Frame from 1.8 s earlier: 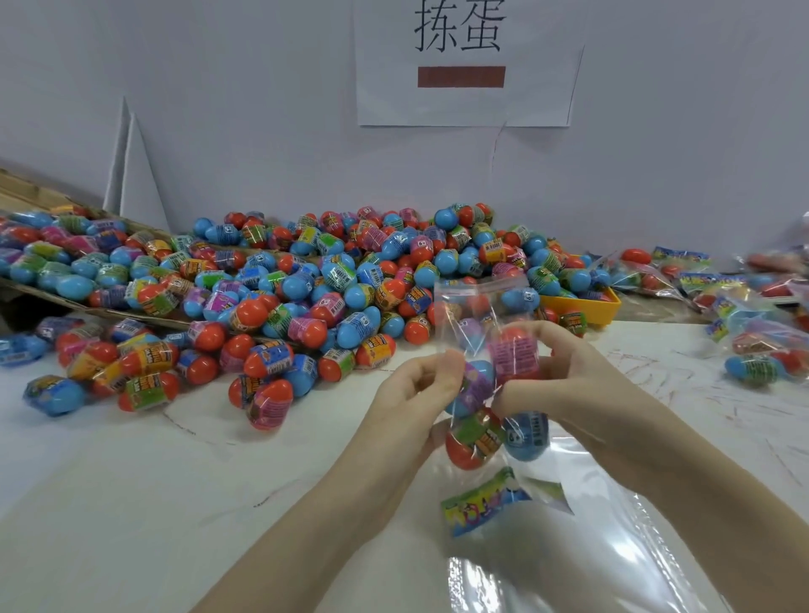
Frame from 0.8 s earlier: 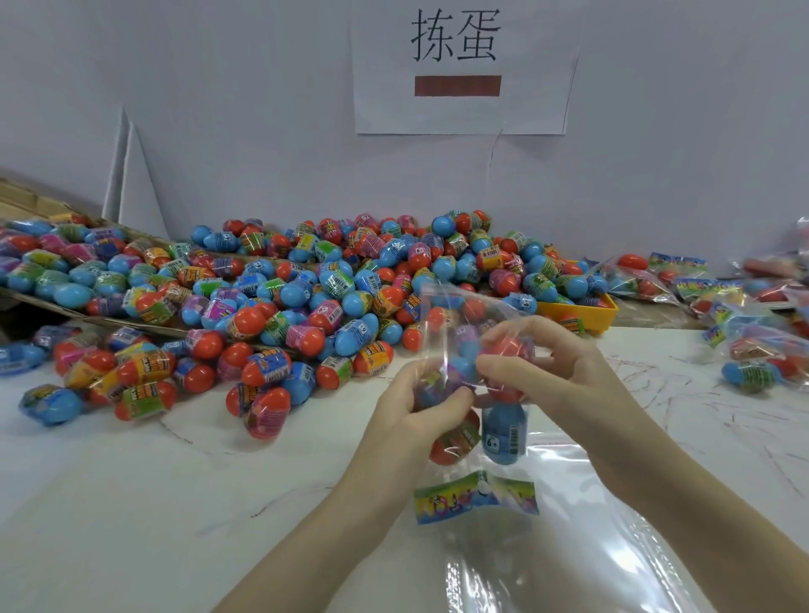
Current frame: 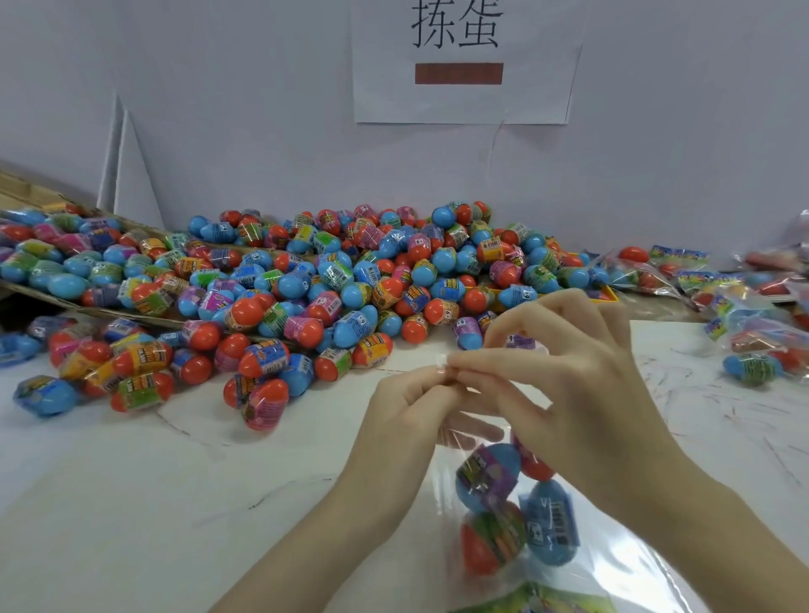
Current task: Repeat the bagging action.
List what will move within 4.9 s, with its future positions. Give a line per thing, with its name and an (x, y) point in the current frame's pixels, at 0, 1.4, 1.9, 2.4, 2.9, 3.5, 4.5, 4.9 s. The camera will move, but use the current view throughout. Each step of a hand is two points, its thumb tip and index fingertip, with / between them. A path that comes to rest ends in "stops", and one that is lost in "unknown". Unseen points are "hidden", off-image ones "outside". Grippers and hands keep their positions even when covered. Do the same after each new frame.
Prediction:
clear bag of four toy eggs: (512, 493) (517, 489) (514, 491) (515, 498) (512, 472) (494, 466) (489, 465) (488, 462)
thin adhesive backing strip: hidden hidden hidden hidden (597, 322) hidden (718, 360) hidden
left hand: (462, 377)/(505, 396) (465, 388)/(519, 402) (464, 391)/(486, 417) (470, 391)/(468, 436) (445, 370)/(498, 389) (424, 366)/(480, 386) (421, 365)/(474, 387) (419, 364)/(471, 385)
right hand: (465, 361)/(450, 358) (544, 289)/(541, 302) (468, 363)/(459, 363) (478, 340)/(492, 369) (648, 276)/(650, 297) (724, 345)/(704, 323) (659, 256)/(659, 236) outside/(754, 261)

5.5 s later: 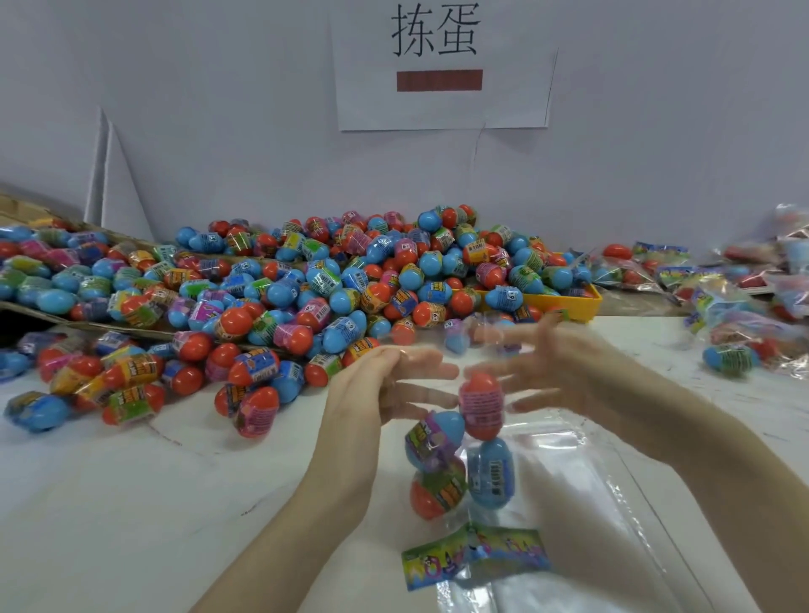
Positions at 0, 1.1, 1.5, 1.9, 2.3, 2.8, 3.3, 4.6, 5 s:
clear bag of four toy eggs: (465, 449) (468, 446) (472, 448) (467, 449) (456, 463) (460, 482) (466, 481) (459, 485) (775, 219)
left hand: (390, 347)/(446, 364) (420, 387)/(424, 373) (415, 393)/(414, 368) (401, 404)/(414, 377) (376, 409)/(389, 401) (373, 418)/(396, 424) (419, 462)/(404, 425) (434, 413)/(440, 424) (379, 315)/(385, 328)
right hand: (515, 373)/(461, 352) (500, 379)/(467, 373) (518, 392)/(487, 371) (520, 393)/(496, 370) (510, 399)/(503, 401) (497, 411)/(499, 418) (496, 414)/(495, 422) (493, 445)/(456, 427) (562, 306)/(620, 270)

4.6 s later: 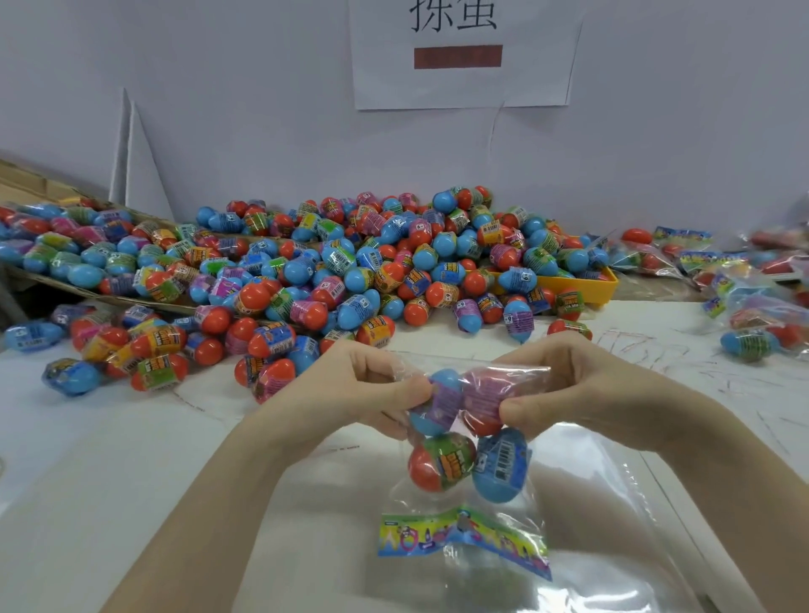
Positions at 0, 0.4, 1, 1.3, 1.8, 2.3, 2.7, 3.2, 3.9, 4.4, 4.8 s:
clear bag of four toy eggs: (468, 452) (802, 196) hidden hidden hidden hidden hidden hidden hidden hidden hidden
clear bag with colorful header: hidden (575, 507) (575, 507) (575, 507) (575, 507) (569, 508) (569, 445) (501, 331) (458, 366) (454, 380) (443, 414)
thin adhesive backing strip: hidden hidden (524, 397) (356, 306) hidden hidden hidden hidden hidden hidden hidden
left hand: (445, 384)/(451, 396) (392, 289)/(399, 303) (478, 368)/(484, 368) (371, 365)/(343, 305) (406, 305)/(329, 228) (474, 379)/(442, 411) (509, 369)/(515, 377) (433, 307)/(406, 283) (453, 333)/(478, 329) (464, 349)/(465, 352) (451, 362)/(444, 353)
right hand: (501, 416)/(466, 398) (575, 285)/(637, 250) (461, 384)/(446, 365) (597, 303)/(602, 271) (577, 292)/(590, 263) (516, 418)/(514, 400) (545, 359)/(525, 312) (508, 332)/(504, 329) (493, 337)/(471, 306) (478, 373)/(469, 371) (566, 293)/(565, 276)

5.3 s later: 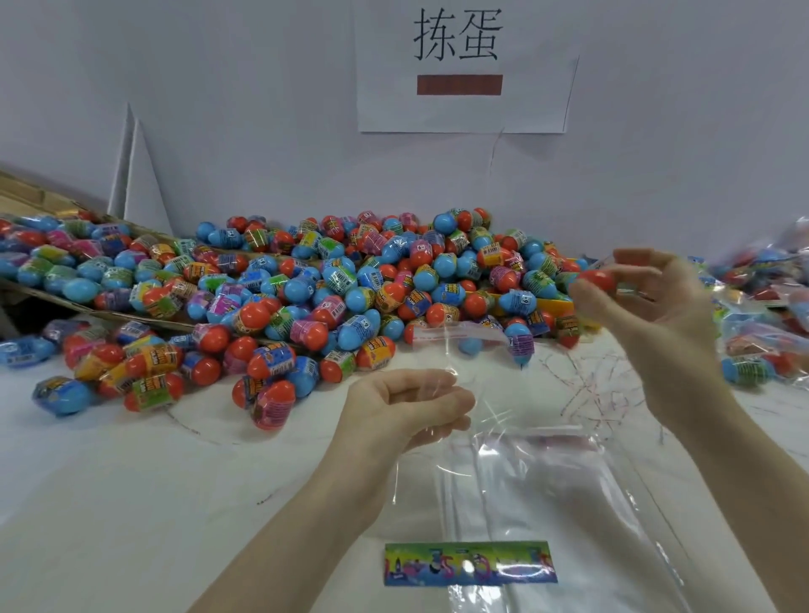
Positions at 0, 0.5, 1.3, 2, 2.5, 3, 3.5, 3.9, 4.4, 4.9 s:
clear bag with colorful header: (465, 461) (474, 485) (497, 474) (468, 489) (479, 481) (466, 427) (476, 426) (488, 447) stops
red egg with green label: (597, 283) (513, 342) (483, 386) (459, 441) (460, 473) (445, 433) (448, 430) (460, 452) (461, 457) (459, 463)
blue egg with purple label: (469, 339) (469, 339) (469, 339) (469, 339) (469, 339) (473, 332) (500, 307) (522, 359) (513, 320) (505, 370)
left hand: (477, 404)/(462, 379) (502, 421)/(496, 394) (527, 424)/(517, 394) (501, 388)/(517, 390) (517, 431)/(523, 436) (494, 403)/(474, 375) (512, 431)/(495, 377) (523, 447)/(518, 378) (493, 382)/(522, 377) (503, 403)/(523, 370)
right hand: (567, 283)/(596, 248) (478, 379)/(471, 316) (489, 420)/(457, 353) (464, 450)/(446, 385) (480, 393)/(455, 323) (482, 324)/(476, 308) (515, 330)/(485, 288) (505, 352)/(482, 358) (515, 323)/(495, 307) (503, 366)/(496, 346)

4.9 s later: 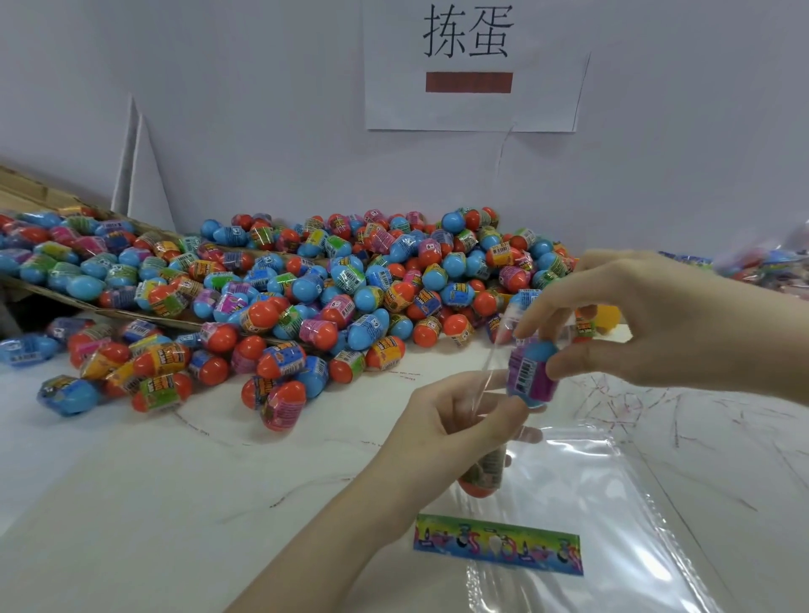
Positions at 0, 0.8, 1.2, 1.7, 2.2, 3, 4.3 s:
clear bag with colorful header: (512, 449) (509, 453) (509, 454) (503, 454) (508, 457) (504, 466) (507, 465)
red egg with green label: (482, 468) (481, 469) (475, 465) (478, 470) (480, 475) (477, 474) (470, 443)
blue egg with purple label: (532, 373) (530, 395) (544, 417) (539, 307) (534, 323) (532, 425) (517, 444)
left hand: (526, 406)/(544, 372) (518, 388)/(544, 381) (494, 369)/(530, 372) (513, 388)/(537, 318) (497, 385)/(501, 378) (498, 374)/(516, 390) (526, 512)/(519, 421)
right hand: (524, 368)/(521, 348) (523, 387)/(504, 373) (574, 408)/(510, 415) (564, 303)/(522, 316) (568, 320)/(523, 322) (516, 392)/(493, 407) (502, 466)/(497, 434)

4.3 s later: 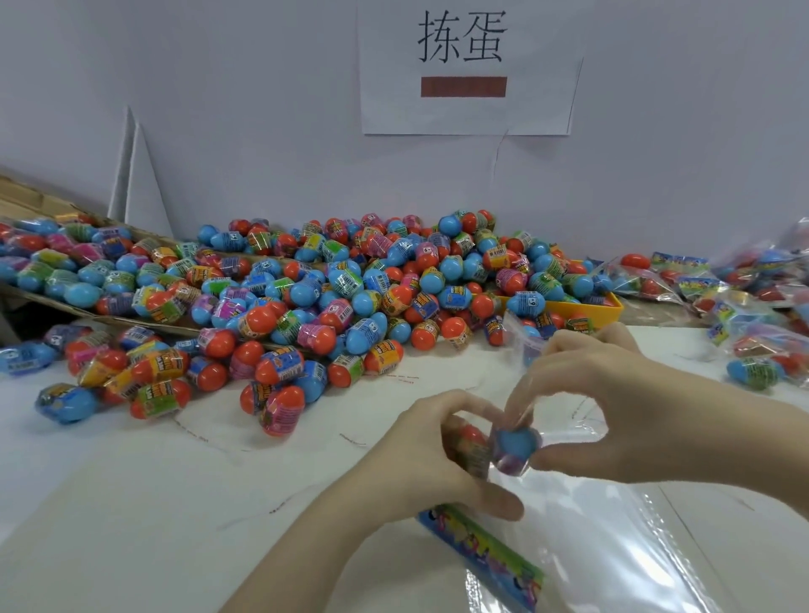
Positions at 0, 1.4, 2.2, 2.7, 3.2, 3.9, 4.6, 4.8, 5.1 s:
clear bag with colorful header: (506, 468) (495, 406) (504, 427) (491, 438) (473, 459) (490, 440) (501, 452) (501, 448) (504, 443)
red egg with green label: (469, 446) (462, 423) (467, 430) hidden hidden (461, 483) hidden hidden hidden
blue egg with purple label: (514, 446) (505, 429) (513, 442) (500, 468) (492, 481) (499, 472) (510, 483) (511, 480) (504, 478)
blue egg with purple label: (535, 348) (536, 256) (492, 391) (462, 410) (457, 410) (464, 410) (482, 420) (482, 419) (475, 413)
red egg with orange label: (383, 358) (383, 358) (383, 358) (383, 358) (393, 350) (500, 276) (484, 332) (505, 350) (539, 376)
left hand: (525, 514)/(517, 423) (537, 471)/(487, 381) (556, 449)/(521, 386) (524, 412)/(500, 413) (515, 422)/(477, 417) (541, 427)/(510, 405) (570, 465)/(539, 415) (571, 465)/(538, 409) (558, 449)/(533, 418)
right hand: (500, 468)/(495, 437) (524, 305)/(498, 229) (448, 391)/(485, 367) (448, 206)/(449, 245) (378, 360)/(379, 321) (539, 275)/(483, 259) (485, 359)/(455, 313) (504, 360)/(464, 333) (532, 391)/(514, 376)

